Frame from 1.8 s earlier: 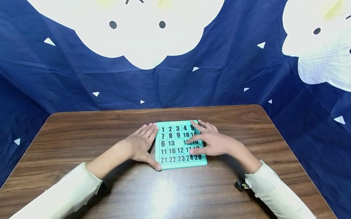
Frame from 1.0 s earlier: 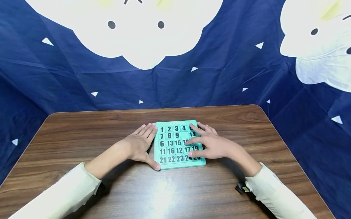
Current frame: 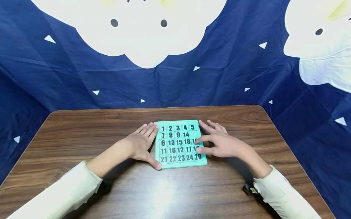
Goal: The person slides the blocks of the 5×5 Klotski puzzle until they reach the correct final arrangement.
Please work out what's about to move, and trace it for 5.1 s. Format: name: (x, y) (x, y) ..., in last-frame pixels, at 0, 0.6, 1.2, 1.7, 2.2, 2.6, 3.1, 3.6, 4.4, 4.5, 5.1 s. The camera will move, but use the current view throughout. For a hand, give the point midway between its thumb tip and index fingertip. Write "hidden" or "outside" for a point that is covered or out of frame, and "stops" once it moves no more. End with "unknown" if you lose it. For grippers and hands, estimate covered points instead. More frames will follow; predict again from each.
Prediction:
number 18 tile: (187, 142) (187, 142) (196, 141) (196, 141) (196, 141) (196, 141) hidden hidden hidden hidden hidden
number 14 tile: (186, 134) (186, 134) (187, 135) (188, 142) stops
number 9 tile: (178, 135) (178, 135) (178, 135) (178, 135) (180, 134) (186, 134) hidden hidden hidden hidden (187, 134)
number 8 tile: (171, 135) (171, 135) (171, 135) (171, 135) (171, 135) (171, 135) (173, 135) hidden hidden hidden (179, 134)
number 6 tile: (163, 143) (163, 143) (163, 143) (163, 143) (163, 143) (163, 143) (163, 143) (163, 143) (164, 142) (164, 143) (164, 135)
right hand: (192, 147) (185, 148) (185, 142) (182, 148) (179, 142) (184, 140) (171, 141) (168, 141) (164, 146) (162, 147) (171, 139)

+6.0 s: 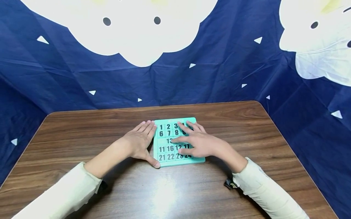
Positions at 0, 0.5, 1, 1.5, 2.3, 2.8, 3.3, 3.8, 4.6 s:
number 15 tile: (177, 140) (177, 140) (177, 140) (177, 140) (177, 140) (178, 142) (178, 148) stops
number 11 tile: (162, 149) (162, 149) (162, 142) stops
number 12 tile: (178, 147) (178, 147) (178, 147) (178, 147) (177, 148) (170, 146) stops
number 13 tile: (169, 141) (169, 141) (169, 141) (169, 141) (169, 141) (169, 141) (170, 141) (177, 140) (177, 140)
right hand: (170, 147) (165, 152) (161, 147) (168, 152) (171, 152) (176, 148) (168, 147) (172, 150) (190, 147)

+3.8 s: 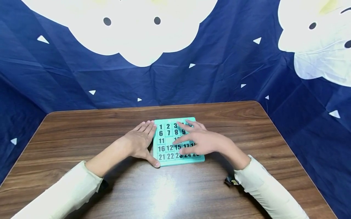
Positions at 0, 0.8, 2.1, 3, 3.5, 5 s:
number 11 tile: (161, 141) (161, 141) (161, 141) (162, 141) (162, 148) (162, 148)
number 12 tile: (169, 148) (169, 148) (169, 148) (170, 142) (170, 140) (161, 141)
right hand: (172, 149) (190, 146) (166, 154) (160, 147) (166, 147) (182, 148)

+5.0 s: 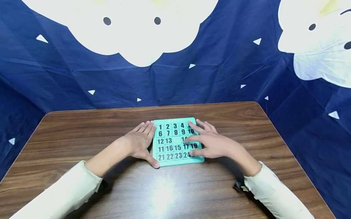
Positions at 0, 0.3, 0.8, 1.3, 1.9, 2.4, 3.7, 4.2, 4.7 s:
number 15 tile: (177, 148) (177, 148) (177, 148) (178, 147) (186, 147) hidden (185, 139) stops
number 14 tile: (185, 140) (184, 140) (177, 140) (177, 140) (177, 140) (178, 147) stops
number 19 tile: (194, 146) (194, 146) (194, 146) (194, 146) (194, 146) (194, 146) (194, 146) (194, 146) (186, 147)
right hand: (182, 149) (182, 148) (182, 152) (177, 152) (181, 149) (179, 154) (184, 147) (195, 150) (189, 145)

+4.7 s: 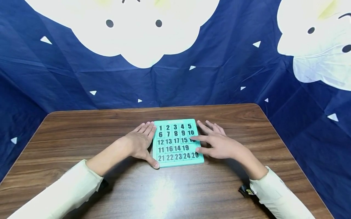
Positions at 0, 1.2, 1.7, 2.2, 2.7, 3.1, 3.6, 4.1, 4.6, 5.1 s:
number 15 tile: (184, 140) (184, 141) (188, 140) (192, 140) stops
number 18 tile: (192, 140) (193, 147) stops
number 17 tile: (177, 141) (177, 141) (177, 141) (177, 141) (176, 141) (182, 140) stops
number 19 tile: (185, 147) (185, 147) (185, 147) (185, 147) (185, 147) (185, 147) (185, 147) (185, 147) (183, 148) (177, 148)
right hand: (189, 146) (180, 145) (179, 150) (185, 153) (178, 148) (182, 146) (179, 147) (177, 150) (180, 153) (181, 148)

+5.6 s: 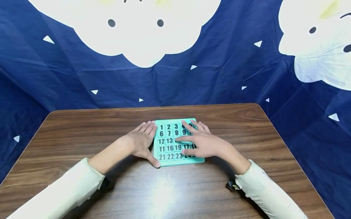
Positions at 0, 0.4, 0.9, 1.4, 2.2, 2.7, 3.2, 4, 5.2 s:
number 14 tile: (178, 141) (186, 140) hidden hidden hidden hidden (185, 140) stops
number 11 tile: (162, 149) (162, 149) (162, 149) (162, 149) (162, 150) (162, 142) stops
number 16 tile: (170, 148) (170, 148) (170, 148) (170, 148) (170, 148) (170, 148) (170, 148) (161, 150) (161, 149)
number 13 tile: (169, 141) (169, 141) (169, 141) (177, 141) stops
right hand: (175, 147) (182, 147) (167, 148) (168, 147) (159, 156) (164, 147) (187, 147) (161, 158) (178, 156)

